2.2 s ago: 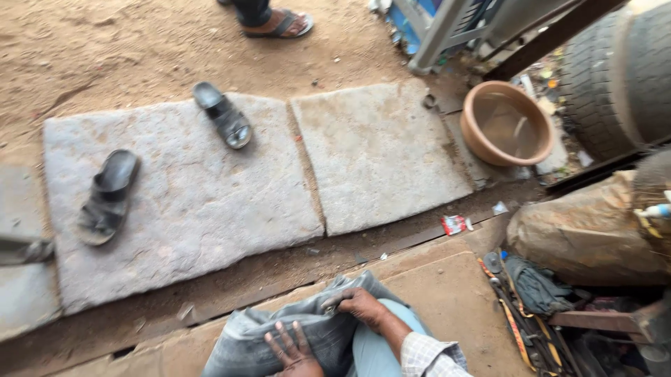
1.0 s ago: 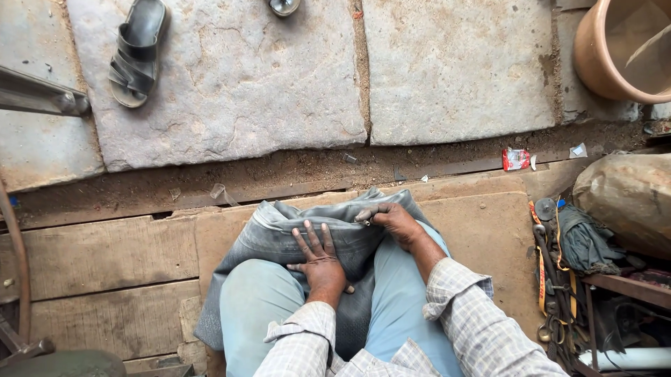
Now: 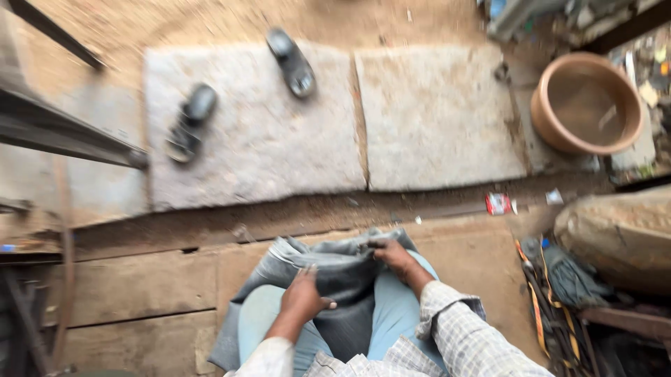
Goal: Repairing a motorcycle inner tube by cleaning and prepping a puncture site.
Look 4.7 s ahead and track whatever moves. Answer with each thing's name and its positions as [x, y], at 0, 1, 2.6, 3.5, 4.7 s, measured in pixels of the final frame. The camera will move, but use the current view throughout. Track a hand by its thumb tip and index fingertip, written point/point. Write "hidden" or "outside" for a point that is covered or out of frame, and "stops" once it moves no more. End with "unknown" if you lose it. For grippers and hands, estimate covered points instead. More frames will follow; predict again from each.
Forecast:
grey rubber inner tube: [327, 281] [344, 303] [358, 273] [361, 326] [333, 318]
left hand: [333, 309]/[310, 260] [345, 313]/[320, 280] [360, 366]/[337, 328] [435, 359]/[436, 362] [199, 270]/[204, 270]

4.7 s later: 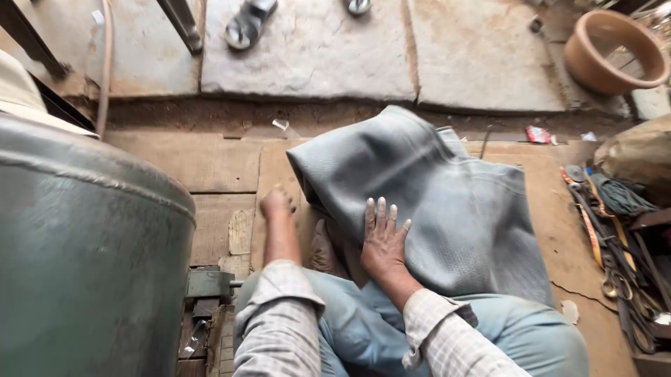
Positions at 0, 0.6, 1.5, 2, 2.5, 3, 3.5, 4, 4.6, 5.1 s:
grey rubber inner tube: [425, 204] [523, 151] [585, 218] [548, 208] [464, 114] [383, 133] [435, 131] [397, 115] [426, 123] [422, 137]
left hand: [284, 182]/[287, 185] [370, 187]/[346, 157] [580, 285]/[609, 227] [441, 256]/[454, 223] [424, 227]/[422, 241] [286, 150]/[300, 158] [296, 164]/[301, 168] [302, 163]/[289, 185] [318, 187]/[318, 192] [335, 205]/[322, 213]
right hand: [365, 243]/[373, 200] [621, 164]/[606, 145] outside outside outside [439, 201]/[433, 162] [593, 77]/[594, 78] [406, 185]/[421, 163] [509, 212]/[487, 194] [416, 156]/[428, 152]

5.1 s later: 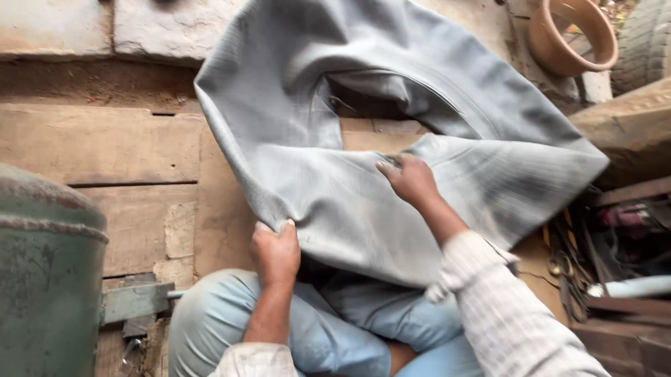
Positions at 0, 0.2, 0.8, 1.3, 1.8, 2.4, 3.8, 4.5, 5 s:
grey rubber inner tube: [383, 147] [384, 141] [374, 146] [374, 146] [387, 145] [414, 156] [387, 139] hidden hidden
long metal rasp file: hidden hidden hidden hidden hidden hidden hidden [611, 296] [581, 303]
left hand: [290, 221]/[275, 230] [291, 221]/[276, 228] [276, 198]/[294, 195] [269, 162]/[284, 170] [251, 146]/[257, 171] [290, 190]/[301, 192] [290, 247]/[299, 249] unknown
right hand: [376, 165]/[389, 160] [348, 159]/[365, 156] [385, 129]/[387, 134] [390, 139]/[393, 144] [380, 125]/[382, 131] [392, 290]/[408, 263] [314, 219]/[324, 188] [541, 324]/[538, 327] [559, 313]/[566, 315]

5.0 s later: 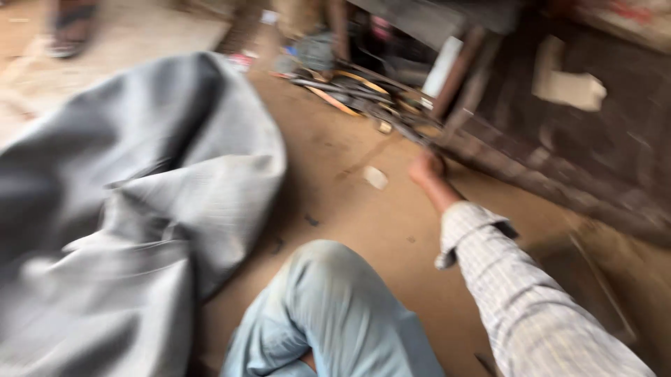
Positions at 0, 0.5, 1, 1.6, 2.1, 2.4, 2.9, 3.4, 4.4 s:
grey rubber inner tube: hidden [117, 217] [32, 290] [24, 323] [38, 319] [31, 336] [36, 329] [41, 318] [24, 334]
long metal rasp file: [411, 135] [408, 172] [284, 186] [169, 324] [132, 340] [147, 336] [147, 336] outside outside
right hand: [417, 153]/[426, 145] [417, 193]/[425, 196] [286, 248]/[288, 250] [211, 335]/[232, 342] outside outside [153, 330]/[157, 299] outside/[48, 349] outside

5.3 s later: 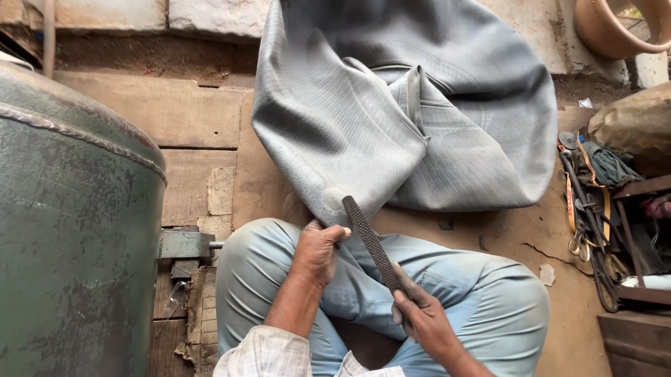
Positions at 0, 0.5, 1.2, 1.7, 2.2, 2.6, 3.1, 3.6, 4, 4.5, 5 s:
grey rubber inner tube: [401, 107] [387, 110] [390, 112] stops
long metal rasp file: [374, 248] [371, 242] [352, 211] [353, 216] [359, 229] [368, 246] [367, 243] [362, 232] [344, 179] [342, 170] [341, 176]
left hand: [346, 230]/[347, 213] [344, 229]/[344, 213] [344, 231]/[346, 215] [342, 232]/[344, 213] [341, 232]/[343, 216] [341, 233]/[341, 210] [340, 234]/[340, 217] [339, 235]/[341, 220] [341, 235]/[344, 224] [341, 236]/[346, 225] [342, 236]/[345, 230]
right hand: [393, 290]/[389, 261] [386, 283]/[384, 254] [367, 254]/[367, 228] [368, 258]/[370, 229] [373, 268]/[373, 240] [385, 283]/[383, 256] [386, 284]/[385, 255] [380, 276]/[380, 247] [360, 230]/[361, 203] [356, 223]/[359, 198] [354, 226]/[358, 201]

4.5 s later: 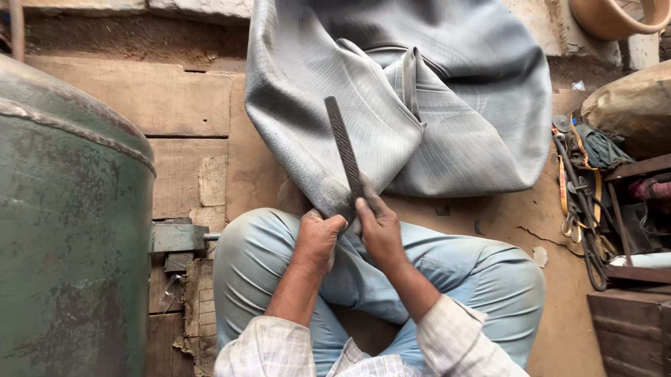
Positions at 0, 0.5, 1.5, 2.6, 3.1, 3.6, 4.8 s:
grey rubber inner tube: [396, 94] [396, 96] [393, 94] [398, 89] [403, 88] [399, 90] [410, 75]
long metal rasp file: [346, 154] [344, 160] [347, 188] [335, 174] [337, 185] [349, 202] [341, 149]
left hand: [345, 222]/[350, 211] [346, 222]/[349, 215] [342, 223]/[347, 211] [337, 216]/[339, 198] [337, 221]/[341, 206] [340, 219]/[342, 202] [341, 210]/[344, 195]
right hand: [360, 208]/[363, 182] [359, 211]/[362, 186] [362, 235]/[364, 207] [354, 222]/[356, 195] [357, 216]/[358, 195] [365, 248]/[368, 218] [367, 195]/[369, 168]

